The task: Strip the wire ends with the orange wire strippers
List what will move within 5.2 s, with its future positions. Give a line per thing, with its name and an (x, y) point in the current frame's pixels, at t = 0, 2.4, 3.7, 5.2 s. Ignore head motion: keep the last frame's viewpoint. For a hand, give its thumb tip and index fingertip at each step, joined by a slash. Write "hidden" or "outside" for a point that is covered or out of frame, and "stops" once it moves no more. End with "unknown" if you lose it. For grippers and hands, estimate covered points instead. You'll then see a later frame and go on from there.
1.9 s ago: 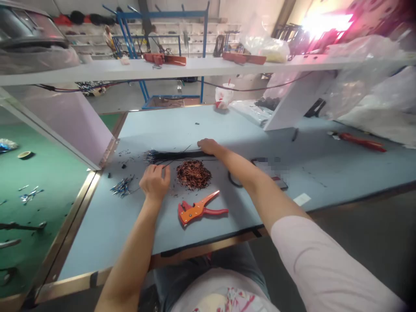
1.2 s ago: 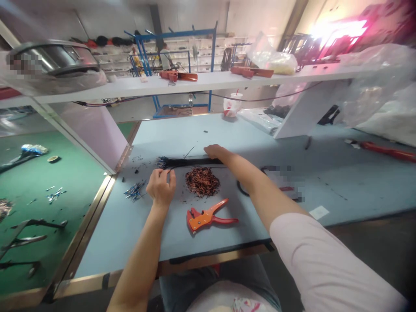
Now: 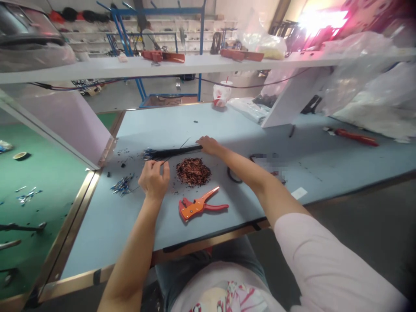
orange wire strippers: (198, 205) hidden (198, 208) (217, 180)
black-handled scissors: (233, 175) (242, 160) (225, 163) (225, 163)
thin black wire with blue tip: (163, 162) hidden (138, 209) (158, 201)
left hand: (166, 163)/(164, 162) (189, 182)/(196, 185) (172, 172)/(174, 170) (195, 180)/(197, 180)
right hand: (203, 148)/(198, 144) (239, 160)/(238, 165) (209, 210)/(203, 195) (219, 189)/(213, 194)

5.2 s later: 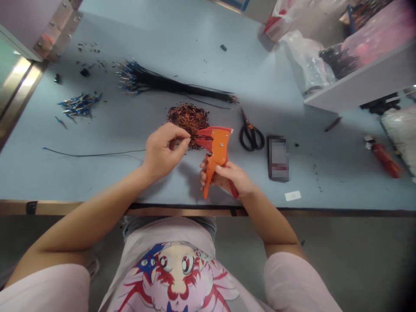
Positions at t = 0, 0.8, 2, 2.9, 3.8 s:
orange wire strippers: (218, 154) (217, 157) (216, 157) (236, 147) (199, 178)
thin black wire with blue tip: (117, 153) (115, 152) (112, 153) (103, 138) (135, 143)
left hand: (187, 140)/(189, 141) (189, 143)/(191, 144) (188, 145)/(190, 148) (170, 129)/(174, 133) (199, 163)/(195, 165)
right hand: (215, 166)/(203, 167) (214, 168)/(206, 173) (208, 169)/(214, 177) (230, 160)/(218, 159) (212, 162)/(211, 168)

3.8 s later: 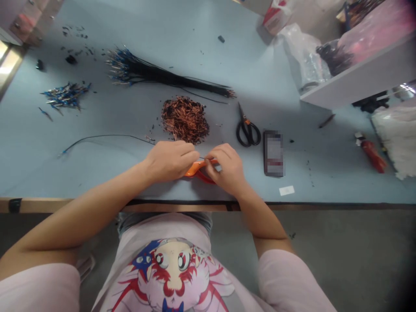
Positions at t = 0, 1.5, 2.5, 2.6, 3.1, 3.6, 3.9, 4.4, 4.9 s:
orange wire strippers: (197, 170) (197, 170) (197, 170) (197, 170) (197, 170) (202, 161) (234, 130) (217, 145) (213, 148)
thin black wire with blue tip: (127, 136) (126, 146) (75, 131) (94, 140) (92, 134) (87, 131) (109, 133) (124, 137) (127, 139)
left hand: (194, 157)/(190, 160) (195, 159)/(190, 160) (164, 125)/(165, 134) (174, 131)/(175, 136) (171, 121)/(176, 117) (161, 113)/(163, 113) (181, 130)/(182, 127) (192, 148)/(196, 148) (195, 152)/(201, 153)
right hand: (208, 157)/(206, 163) (200, 155)/(201, 161) (238, 139)/(239, 147) (224, 140)/(221, 144) (213, 150)/(214, 144) (209, 168)/(203, 157) (225, 145)/(207, 142) (217, 153)/(199, 164) (217, 155)/(199, 169)

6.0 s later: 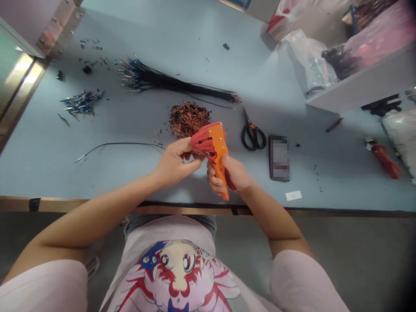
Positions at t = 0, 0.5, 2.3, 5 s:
orange wire strippers: (218, 153) (231, 141) (221, 150) (198, 174)
thin black wire with blue tip: (137, 144) (117, 139) (130, 157) hidden
left hand: (199, 157)/(207, 157) (184, 137)/(188, 136) (183, 130)/(182, 131) unknown
right hand: (223, 151)/(213, 172) (239, 140)/(215, 151) (218, 162)/(218, 157) (190, 194)/(190, 174)

